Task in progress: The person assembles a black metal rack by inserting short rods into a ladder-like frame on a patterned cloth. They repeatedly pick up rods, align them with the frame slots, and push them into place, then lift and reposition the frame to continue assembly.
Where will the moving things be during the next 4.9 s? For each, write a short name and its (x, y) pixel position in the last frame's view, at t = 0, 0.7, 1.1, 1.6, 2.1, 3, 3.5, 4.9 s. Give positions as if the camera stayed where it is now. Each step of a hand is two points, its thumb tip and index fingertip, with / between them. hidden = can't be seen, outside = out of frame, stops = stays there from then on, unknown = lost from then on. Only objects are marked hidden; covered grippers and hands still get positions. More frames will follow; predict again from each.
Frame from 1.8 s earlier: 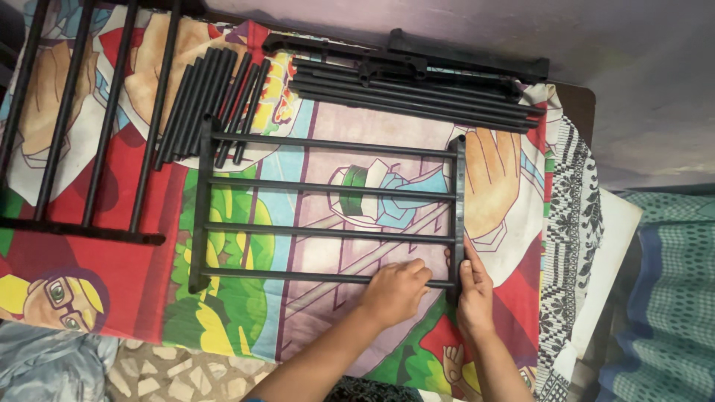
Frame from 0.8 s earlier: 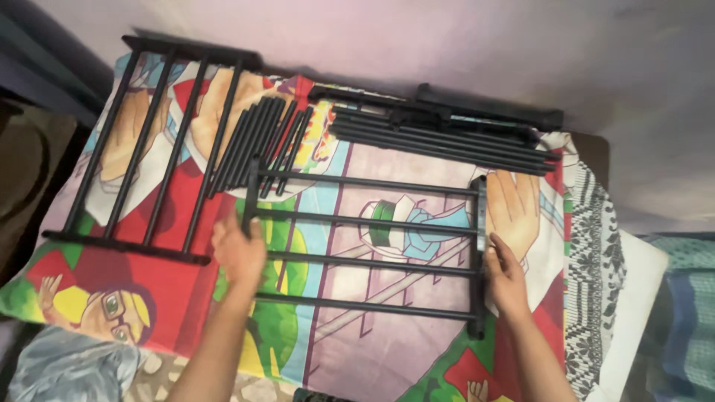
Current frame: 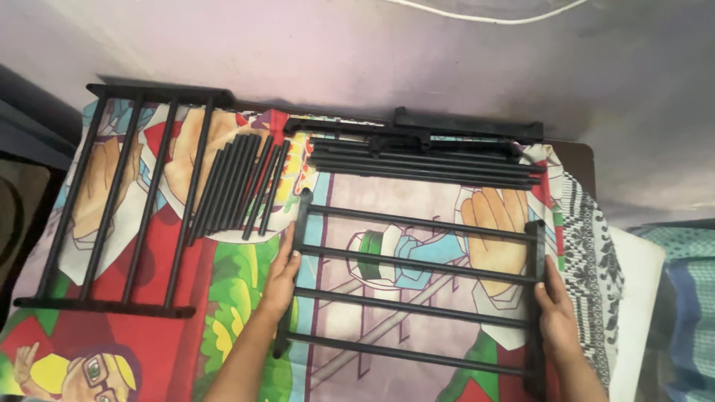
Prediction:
black four-rod shelf panel: (411, 288) (417, 286) (423, 281) (426, 275) (421, 280) (173, 234) (99, 208) (80, 187)
left hand: (299, 251)/(292, 222) (301, 238)/(292, 209) (307, 235)/(304, 208) (300, 246)/(298, 221) (300, 247)/(293, 218) (90, 318)/(116, 322) (101, 283)/(109, 288) (337, 254)/(322, 209)
right hand: (537, 286)/(546, 259) (556, 273)/(557, 252) (547, 272)/(551, 246) (560, 289)/(552, 268) (542, 286)/(542, 263) (317, 209)/(330, 165) (174, 253)/(184, 220) (405, 138)/(415, 126)

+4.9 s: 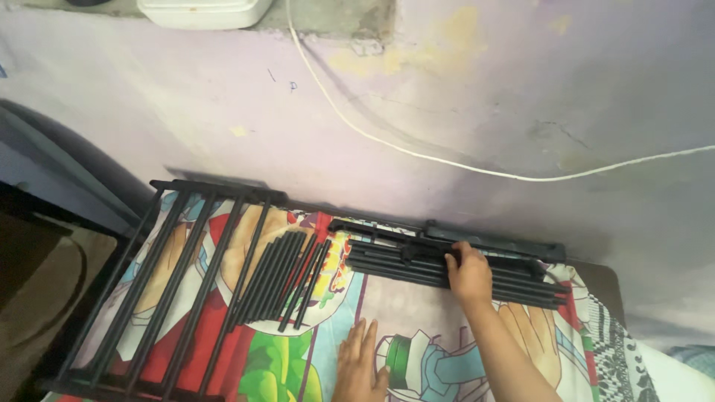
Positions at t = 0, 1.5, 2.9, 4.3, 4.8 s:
black plastic side bracket: (397, 236) (331, 342) (335, 300) (324, 322) (322, 320)
long black rod: (449, 287) (452, 318) (439, 396) outside outside
long black rod: (465, 285) (465, 285) (465, 285) (456, 291) (446, 321)
left hand: (384, 372)/(370, 322) (326, 361)/(326, 360) (327, 317)/(330, 310) (315, 330)/(326, 332) (314, 332)/(325, 327)
right hand: (448, 257)/(456, 245) (420, 319)/(419, 308) (392, 399)/(384, 380) (423, 310)/(416, 282) (410, 325)/(407, 314)

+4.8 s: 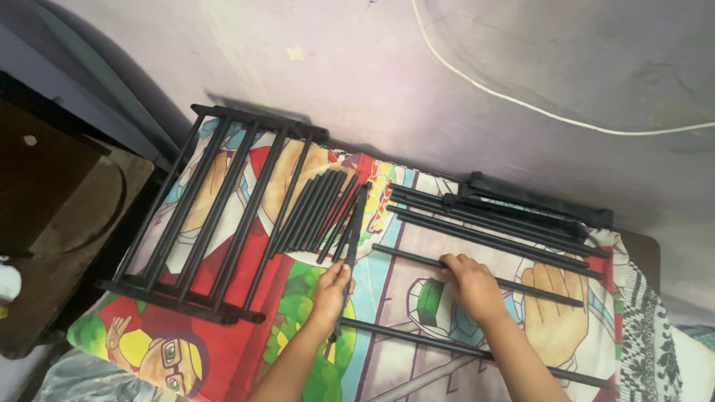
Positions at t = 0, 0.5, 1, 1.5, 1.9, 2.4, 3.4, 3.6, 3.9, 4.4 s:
black plastic side bracket: (349, 259) (356, 261) (359, 266) (353, 256) (360, 261) (348, 280) (344, 288) (348, 289) (348, 293) (367, 300)
long black rod: (477, 275) (474, 290) (482, 297) (488, 321) (497, 341) (492, 345) (482, 363) stops
long black rod: (492, 241) (492, 241) (492, 241) (492, 241) (492, 241) (492, 241) (483, 264) (477, 276) (484, 287) (520, 295)
left hand: (346, 267)/(357, 264) (352, 269)/(363, 266) (356, 271)/(367, 267) (351, 264)/(360, 261) (356, 272)/(365, 262) (353, 264)/(345, 259) (346, 265)/(349, 287) (346, 266)/(353, 293) (348, 271)/(353, 299) (370, 283)/(371, 305)
right hand: (447, 273)/(444, 262) (443, 293)/(432, 280) (448, 298)/(436, 285) (442, 313)/(435, 296) (438, 313)/(431, 323) (426, 320)/(424, 339) (440, 262)/(441, 252) (438, 278)/(434, 267) (437, 288)/(432, 278) (447, 293)/(431, 280)

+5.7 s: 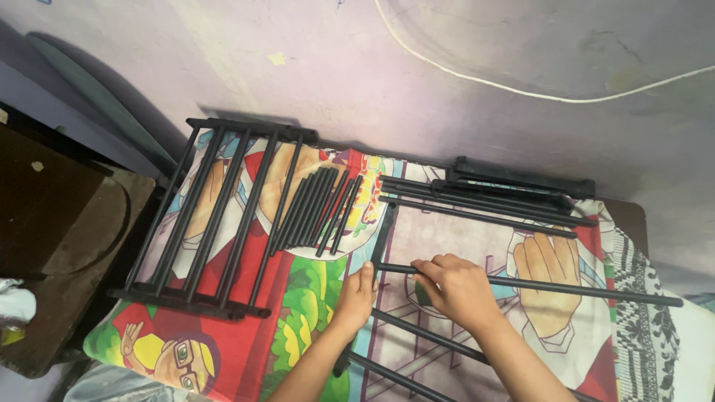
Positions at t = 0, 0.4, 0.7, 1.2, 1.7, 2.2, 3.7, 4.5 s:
black plastic side bracket: (368, 285) (368, 286) (368, 284) (363, 292) (357, 282) (352, 283) (360, 289) (322, 281)
black plastic side bracket: (500, 194) (500, 194) (500, 194) (500, 194) (500, 194) (500, 194) (500, 194) (514, 191)
long black rod: (523, 284) (532, 283) (517, 301) (485, 300) (440, 293) stops
long black rod: (477, 217) (477, 217) (477, 217) (477, 217) (479, 219) (496, 250) (518, 275) (446, 256)
left hand: (367, 262)/(373, 290) (368, 265)/(374, 289) (370, 265)/(376, 284) (370, 253)/(374, 266) (362, 250)/(362, 253) (359, 247)/(362, 255) (371, 258)/(374, 265) (324, 261)/(327, 268)
right hand: (416, 278)/(417, 267) (415, 278)/(415, 265) (410, 278)/(411, 269) (399, 284)/(400, 278) (431, 229)/(433, 201) (452, 259)/(435, 236) (451, 261)/(437, 244) (489, 208)/(492, 181)

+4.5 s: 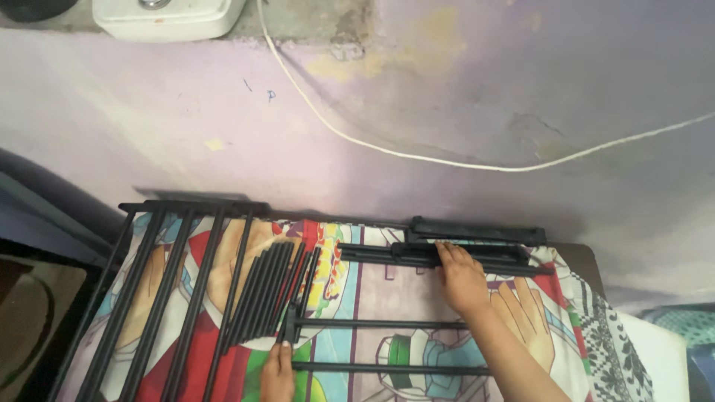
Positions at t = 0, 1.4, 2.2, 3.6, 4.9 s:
black plastic side bracket: (284, 369) (292, 389) stops
black plastic side bracket: (460, 252) outside (525, 391) outside outside
long black rod: (408, 370) (408, 370) (408, 370) (408, 370) (395, 377)
left hand: (284, 344)/(290, 350) (363, 362)/(358, 325) (462, 337)/(470, 326) (467, 341)/(472, 335) (466, 386)/(481, 374)
right hand: (441, 270)/(440, 242) (527, 371)/(538, 364) (514, 359)/(515, 343) (511, 364)/(514, 343) (511, 389)/(511, 355)

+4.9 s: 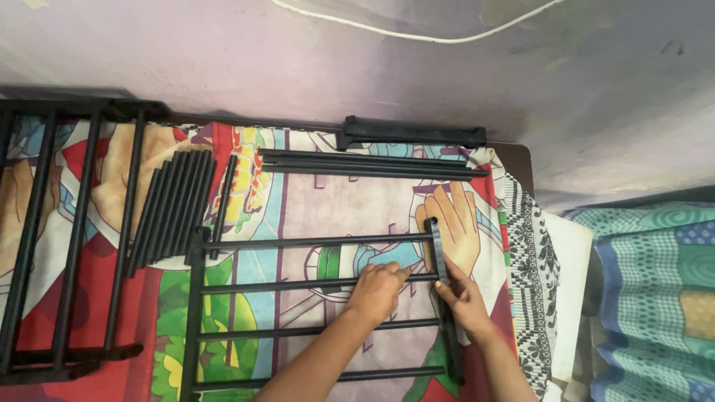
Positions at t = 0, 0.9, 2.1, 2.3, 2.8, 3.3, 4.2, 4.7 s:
black plastic side bracket: (445, 299) (445, 299) (450, 283) (448, 283) (449, 282) (449, 283) (447, 283) (449, 277)
long black rod: (322, 379) (322, 379) (322, 379) (322, 379) (322, 379) (322, 379) (322, 379) (328, 354)
long black rod: (320, 329) (320, 329) (331, 310) (329, 311) (329, 311) (329, 313) (326, 312) (328, 305)
long black rod: (320, 284) (322, 278) (327, 269) stops
left hand: (394, 286)/(409, 273) (405, 281)/(414, 268) (420, 311)/(421, 304) (422, 311)/(422, 305) (421, 310)/(422, 306) (421, 313)/(423, 306) (425, 314)/(435, 296) (419, 352)/(418, 345)
right hand: (436, 284)/(440, 253) (445, 274)/(447, 254) (456, 298)/(450, 280) (455, 298)/(450, 280) (457, 300)/(450, 282) (459, 299)/(449, 283) (455, 299)/(449, 281) (455, 307)/(453, 286)

